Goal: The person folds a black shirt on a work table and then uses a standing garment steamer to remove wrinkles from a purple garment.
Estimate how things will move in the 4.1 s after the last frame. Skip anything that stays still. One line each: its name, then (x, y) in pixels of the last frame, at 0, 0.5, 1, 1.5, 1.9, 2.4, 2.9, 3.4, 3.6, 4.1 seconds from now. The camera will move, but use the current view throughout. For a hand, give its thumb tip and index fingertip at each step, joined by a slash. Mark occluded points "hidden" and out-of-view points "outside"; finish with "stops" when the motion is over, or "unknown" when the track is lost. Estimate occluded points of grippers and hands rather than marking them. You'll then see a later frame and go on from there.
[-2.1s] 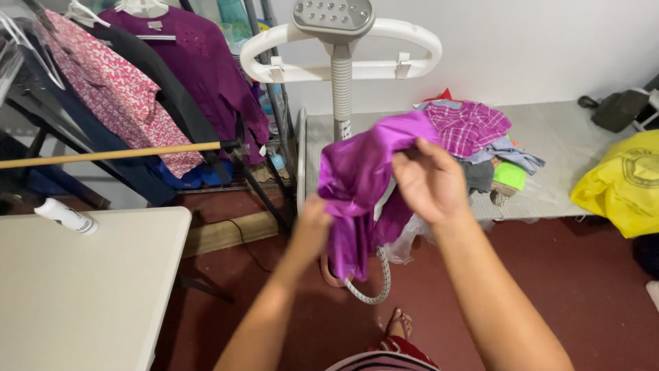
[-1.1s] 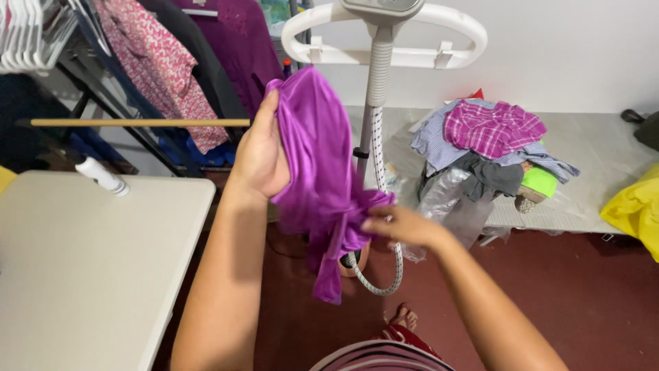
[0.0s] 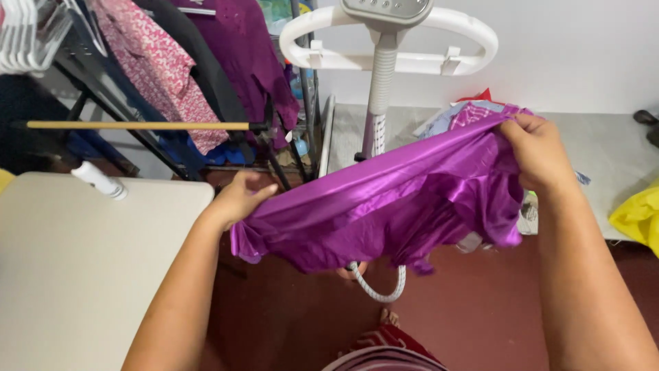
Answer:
purple satin garment: (386, 201) (381, 209) (390, 205) (378, 191) (349, 196) (309, 188) (314, 180) (326, 163) (325, 155) (327, 145)
left hand: (276, 193)/(265, 196) (341, 166)/(342, 169) (382, 158)/(369, 165) (327, 161)/(329, 142) (302, 126)/(311, 127) (317, 123)/(335, 120) (291, 101)/(302, 95) (298, 119)/(307, 107) (319, 120)/(320, 113) (320, 109)/(315, 106)
right hand: (501, 123)/(490, 127) (446, 171)/(442, 160) (401, 174)/(407, 175) (393, 165)/(402, 161) (377, 194)/(371, 184) (318, 185)/(336, 173) (351, 159)/(351, 159) (347, 109)/(344, 106) (340, 106)/(339, 97) (341, 97)/(338, 90)

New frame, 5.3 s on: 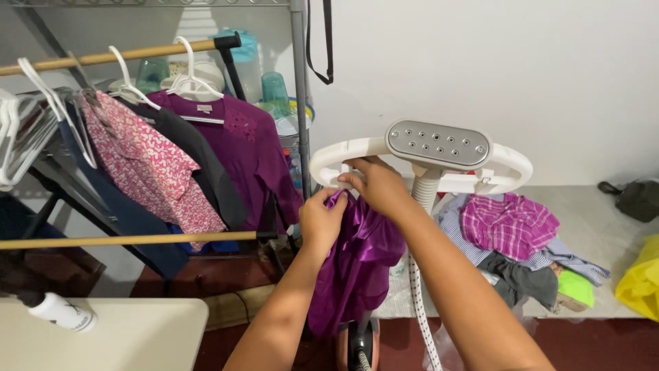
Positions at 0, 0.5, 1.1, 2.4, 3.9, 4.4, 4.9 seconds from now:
purple satin garment: (353, 263) (352, 251) (359, 253) (354, 221) (376, 256) (438, 237) (451, 235)
left hand: (344, 193)/(338, 191) (337, 182)/(339, 185) (338, 182)/(340, 182) (384, 245)/(380, 209) (388, 210)/(395, 218) (421, 237)/(429, 234) (478, 243)/(480, 249)
right hand: (340, 178)/(348, 164) (341, 163)/(347, 163) (340, 167)/(346, 161) (393, 212)/(402, 188) (415, 230)/(411, 224) (530, 216)/(527, 215) (549, 237)/(545, 231)

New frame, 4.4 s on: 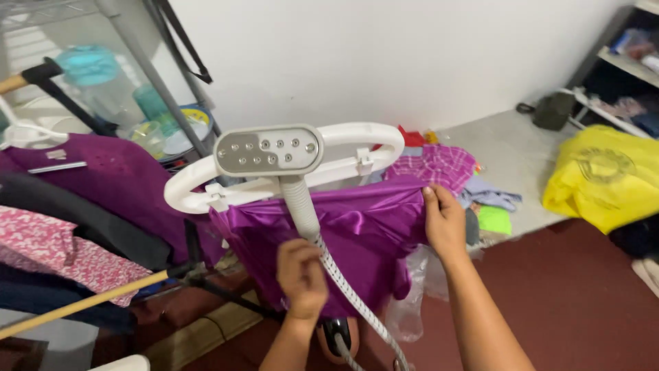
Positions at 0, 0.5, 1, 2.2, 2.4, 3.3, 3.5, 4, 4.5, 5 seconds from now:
purple satin garment: (345, 237) (350, 236) (334, 252) (325, 237) (320, 236) (311, 233) (304, 242) (305, 239) (317, 236) (318, 238)
left hand: (314, 253)/(319, 249) (381, 236)/(386, 240) (378, 217)/(381, 231) (398, 189)/(379, 182) (376, 191)/(366, 185) (365, 182)/(359, 181) (361, 182)/(352, 179) (360, 184)/(352, 179) (374, 163)/(356, 141) (373, 149)/(364, 143)
right hand: (426, 190)/(426, 188) (441, 213)/(439, 206) (420, 231)/(418, 227) (391, 183)/(394, 184) (393, 181)/(395, 181) (379, 181)/(379, 172) (376, 187)/(377, 179) (376, 181)/(370, 180) (374, 178)/(368, 177) (377, 175)/(370, 173)

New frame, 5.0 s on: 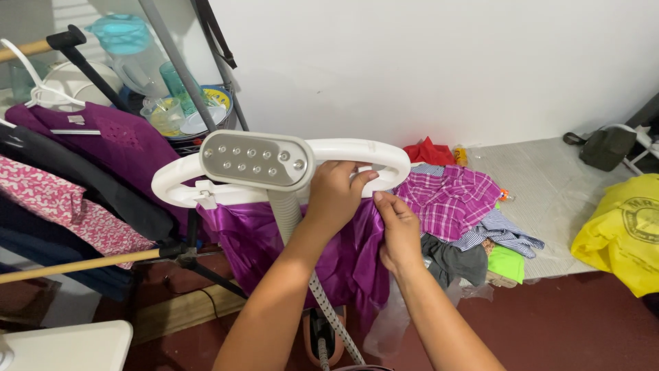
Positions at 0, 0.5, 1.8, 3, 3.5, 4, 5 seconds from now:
purple satin garment: (304, 253) (291, 253) (287, 247) (280, 273) (280, 273) (280, 273) (339, 231)
white steamer head with hose: (261, 168) (261, 168) (261, 168) (216, 174) (259, 126) (151, 314) outside
left hand: (373, 173)/(366, 164) (379, 169)/(373, 160) (373, 204)/(355, 170) (226, 200)/(204, 160) (231, 218)/(210, 174) (217, 224)/(191, 195) (288, 288)/(262, 268)
right hand: (378, 197)/(372, 194) (388, 184)/(385, 177) (378, 212)/(383, 190) (289, 233)/(326, 197) (285, 168)/(331, 164) (256, 262)/(282, 243) outside

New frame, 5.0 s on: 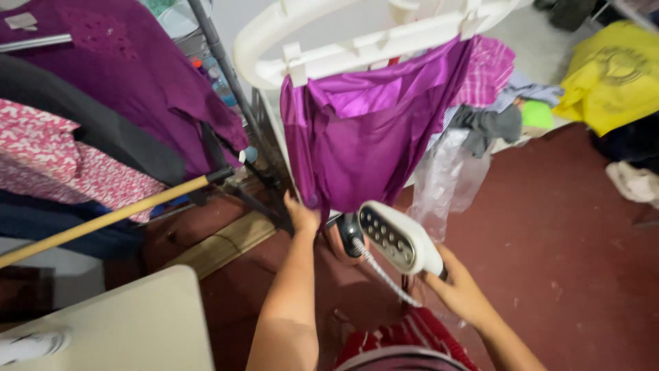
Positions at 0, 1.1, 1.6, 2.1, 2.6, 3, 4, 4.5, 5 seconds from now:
purple satin garment: (360, 134) (369, 142) (372, 144) (365, 136) (382, 151) (377, 164) (376, 146) (370, 151) (382, 146)
white steamer head with hose: (399, 239) (356, 267) (341, 199) (392, 294) (376, 264) (441, 225) (363, 221) (409, 323) (347, 199)
left hand: (322, 200)/(288, 188) (365, 297)/(353, 287) (396, 308)/(379, 291) (372, 312)/(371, 311) (421, 332)/(411, 321) (400, 331)/(393, 329) (433, 336)/(425, 328) (416, 330)/(413, 327) (432, 342)/(425, 332)
right hand: (423, 272)/(421, 249) (403, 291)/(398, 273) (383, 242)/(376, 201) (438, 317)/(429, 294) (413, 293)/(396, 279) (461, 265)/(452, 258) (388, 246)/(393, 232) (441, 332)/(438, 317) (372, 230)/(375, 219)

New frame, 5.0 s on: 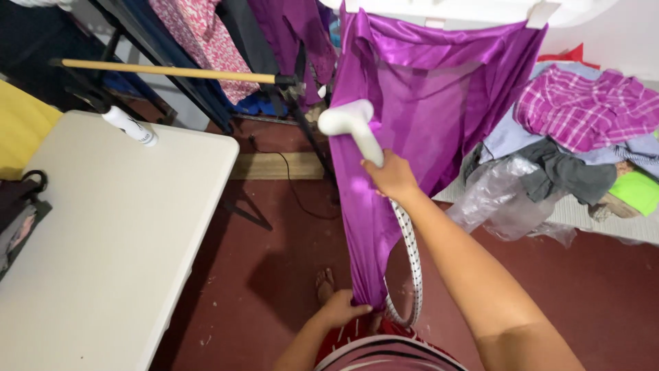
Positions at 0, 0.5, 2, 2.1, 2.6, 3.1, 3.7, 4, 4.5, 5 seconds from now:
purple satin garment: (422, 118) (408, 127) (421, 121) (421, 121) (410, 123) (400, 125) (399, 128) (397, 128) (403, 129) (404, 116)
white steamer head with hose: (350, 122) (351, 243) (474, 235) (476, 234) (439, 207) (447, 122) (367, 239) (408, 173) (360, 232) (378, 200)
left hand: (370, 307)/(370, 299) (365, 298)/(365, 290) (464, 157)/(454, 157) (444, 160)/(437, 157) (403, 228)/(405, 222) (378, 278)/(376, 270) (364, 265)/(363, 255) (363, 280)/(359, 276) (358, 282)/(359, 277) (350, 285)/(351, 285)
right hand: (362, 166)/(374, 165) (373, 273)/(381, 265) (455, 282)/(460, 277) (457, 281)/(461, 275) (434, 256)/(435, 251) (441, 178)/(446, 183) (385, 280)/(396, 278) (409, 221)/(421, 218) (380, 271)/(388, 269) (392, 243)/(398, 238)

